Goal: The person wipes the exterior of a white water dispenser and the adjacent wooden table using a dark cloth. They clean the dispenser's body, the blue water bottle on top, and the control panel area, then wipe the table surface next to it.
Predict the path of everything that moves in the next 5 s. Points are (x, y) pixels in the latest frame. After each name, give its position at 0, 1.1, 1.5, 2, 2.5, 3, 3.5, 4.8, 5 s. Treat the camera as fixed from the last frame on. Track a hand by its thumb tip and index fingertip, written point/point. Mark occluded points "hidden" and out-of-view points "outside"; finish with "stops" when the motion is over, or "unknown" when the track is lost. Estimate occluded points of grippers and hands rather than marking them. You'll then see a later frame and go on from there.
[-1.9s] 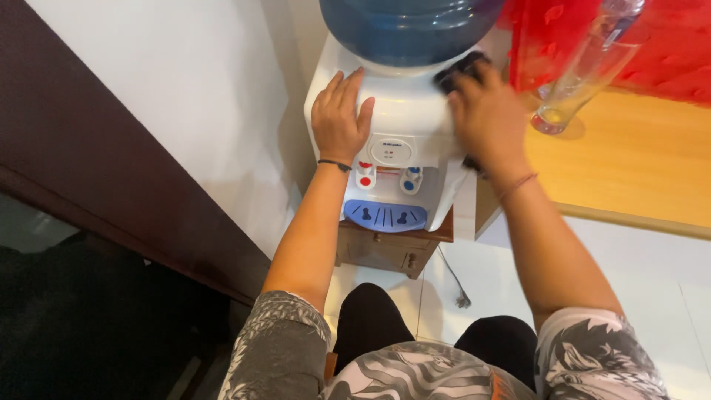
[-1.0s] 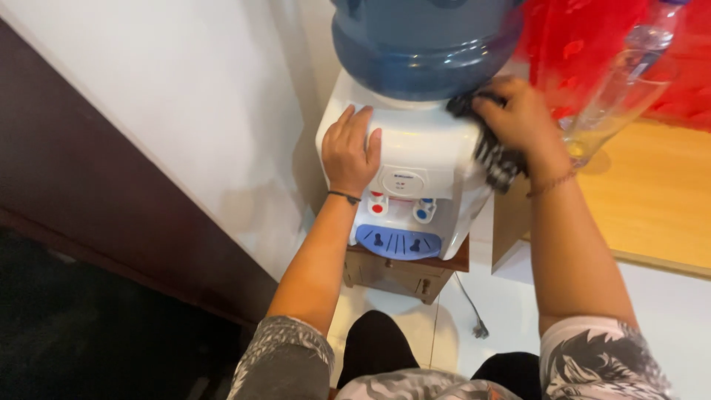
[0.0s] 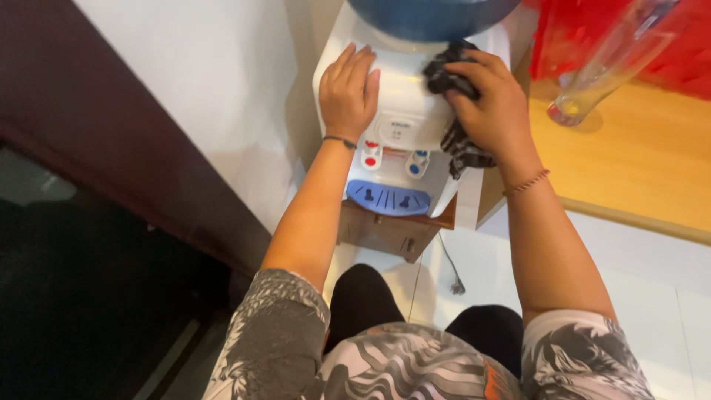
dark checkered cloth: (458, 100) (514, 136) (599, 187) (659, 173) outside (683, 168) (602, 230) outside (701, 182)
left hand: (375, 71)/(372, 57) (380, 72)/(379, 58) (373, 73)/(371, 58) (513, 134)/(519, 124) (594, 188)/(596, 172) (597, 187)/(599, 174) (593, 183)/(600, 174) (589, 175)/(594, 167) (587, 175)/(593, 165)
right hand: (452, 93)/(452, 67) (514, 122)/(515, 104) (593, 183)/(598, 158) (625, 169)/(643, 152) outside (640, 164)/(653, 135) (570, 230)/(609, 230) outside (644, 183)/(651, 161)

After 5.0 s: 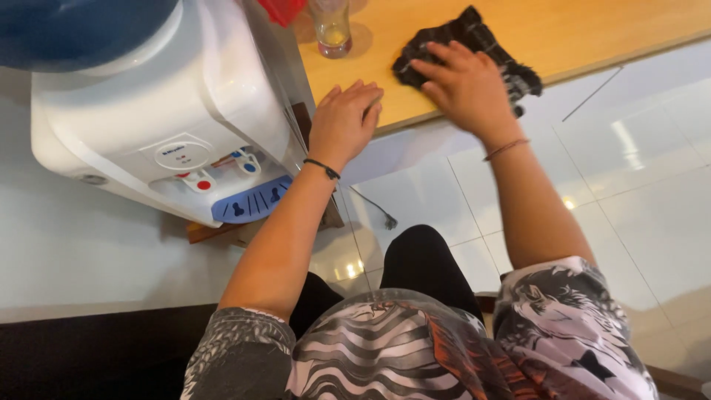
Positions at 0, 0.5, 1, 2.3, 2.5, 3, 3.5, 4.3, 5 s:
dark checkered cloth: (469, 58) outside (490, 27) (515, 11) (616, 2) (594, 58) (388, 144) (517, 108) (447, 134)
left hand: (378, 107)/(380, 93) (377, 108)/(384, 82) (375, 110)/(372, 67) (395, 122)/(373, 77) (397, 119)/(374, 75) (384, 108)/(368, 73) (377, 99)/(370, 71) (381, 103)/(371, 76) (395, 105)/(377, 71)
right hand: (431, 84)/(423, 61) (486, 1)/outside (432, 43)/(431, 13) (468, 25)/outside outside (536, 32)/(550, 13) (368, 164)/(379, 147) (513, 108)/(533, 85) (424, 133)/(447, 117)

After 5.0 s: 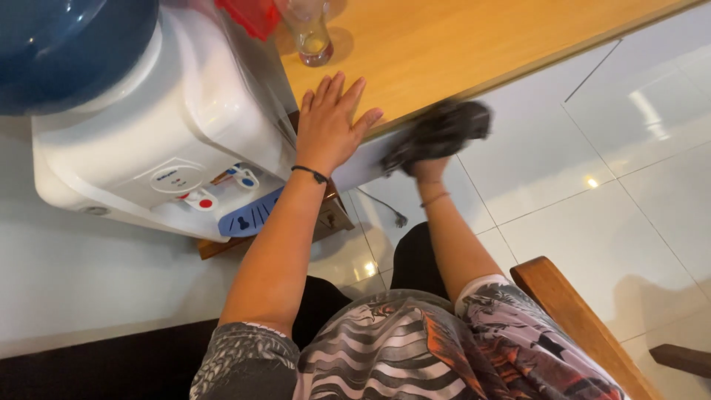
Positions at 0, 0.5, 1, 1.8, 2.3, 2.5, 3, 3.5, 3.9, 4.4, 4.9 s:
dark checkered cloth: (439, 133) (570, 49) (522, 3) outside (456, 28) (507, 22) (445, 54) (428, 64) (455, 1) (526, 44) (532, 78)
left hand: (379, 113)/(358, 80) (379, 110)/(360, 77) (374, 112)/(354, 79) (374, 113)/(353, 75) (370, 113)/(350, 76) (367, 114)/(349, 79) (368, 110)/(350, 76) (367, 109)/(348, 73) (362, 107)/(346, 71) (363, 108)/(347, 69) (367, 108)/(356, 75)
right hand: (416, 135)/(437, 116) (511, 53)/(532, 23) outside outside (438, 52)/(444, 3) (482, 43)/(494, 4) (433, 72)/(439, 27) (413, 81)/(419, 37) (415, 22)/outside (492, 66)/(530, 42) (511, 82)/(541, 64)

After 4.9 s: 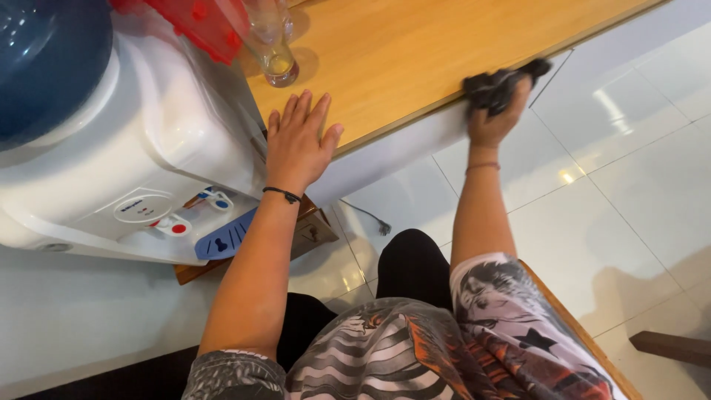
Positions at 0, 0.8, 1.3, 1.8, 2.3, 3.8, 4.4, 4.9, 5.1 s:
dark checkered cloth: (502, 87) (519, 28) (396, 75) (271, 132) (102, 157) (34, 193) (54, 165) (79, 234) (54, 231)
left hand: (338, 127)/(325, 94) (337, 126)/(322, 95) (321, 132)/(314, 106) (46, 200)/(10, 188) (49, 210)/(3, 199) (17, 176)/(16, 180) (14, 133)/(16, 132) (49, 198)/(54, 203) (95, 222)/(54, 211)
right hand: (482, 91)/(510, 72) (494, 24)/outside (380, 90)/(386, 52) (273, 143)/(268, 117) (112, 189)/(77, 157) (95, 139)/(98, 132) (101, 143)/(98, 128) (122, 137)/(115, 128) (134, 128)/(135, 116)

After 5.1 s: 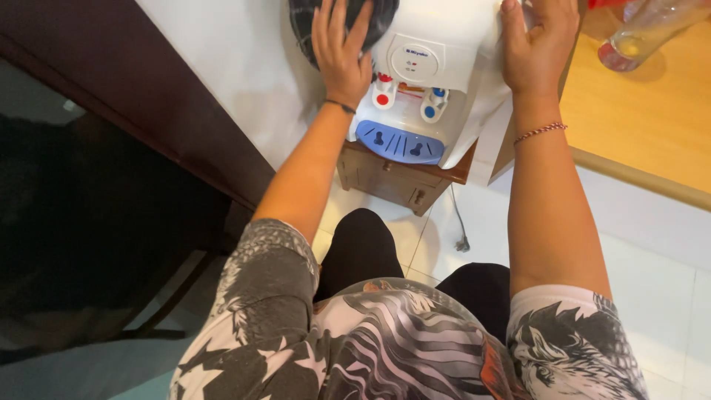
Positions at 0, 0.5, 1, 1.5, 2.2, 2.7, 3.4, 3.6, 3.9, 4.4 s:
dark checkered cloth: (342, 24) (343, 25) (361, 57) (452, 18) (478, 85) (427, 166) (414, 151) (406, 153) (394, 166) (398, 143)
left hand: (365, 46)/(365, 10) (362, 59)/(377, 25) (359, 83)/(355, 56) (378, 67)/(378, 32) (366, 68)/(358, 23) (362, 67)/(355, 43) (361, 71)/(352, 31) (361, 74)/(351, 25) stops

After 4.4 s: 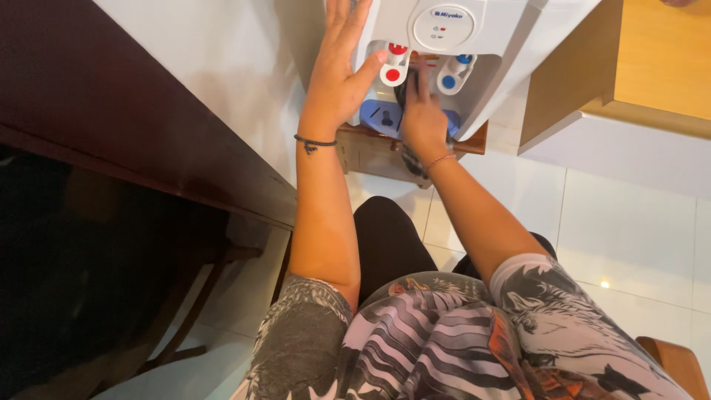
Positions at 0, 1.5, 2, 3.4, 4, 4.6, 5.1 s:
dark checkered cloth: (411, 122) (354, 123) (398, 170) (444, 134) (369, 64) (508, 164) (562, 23)
left hand: (381, 55)/outside (362, 39)/outside (372, 42)/outside (442, 90)/(436, 76) (352, 46)/(327, 29) (535, 133)/(547, 99) (387, 25)/outside
right hand: (411, 106)/(415, 68) (359, 74)/(372, 43) (379, 149)/(372, 111) (468, 170)/(466, 150) (476, 163)/(468, 154) (488, 155)/(527, 123) outside

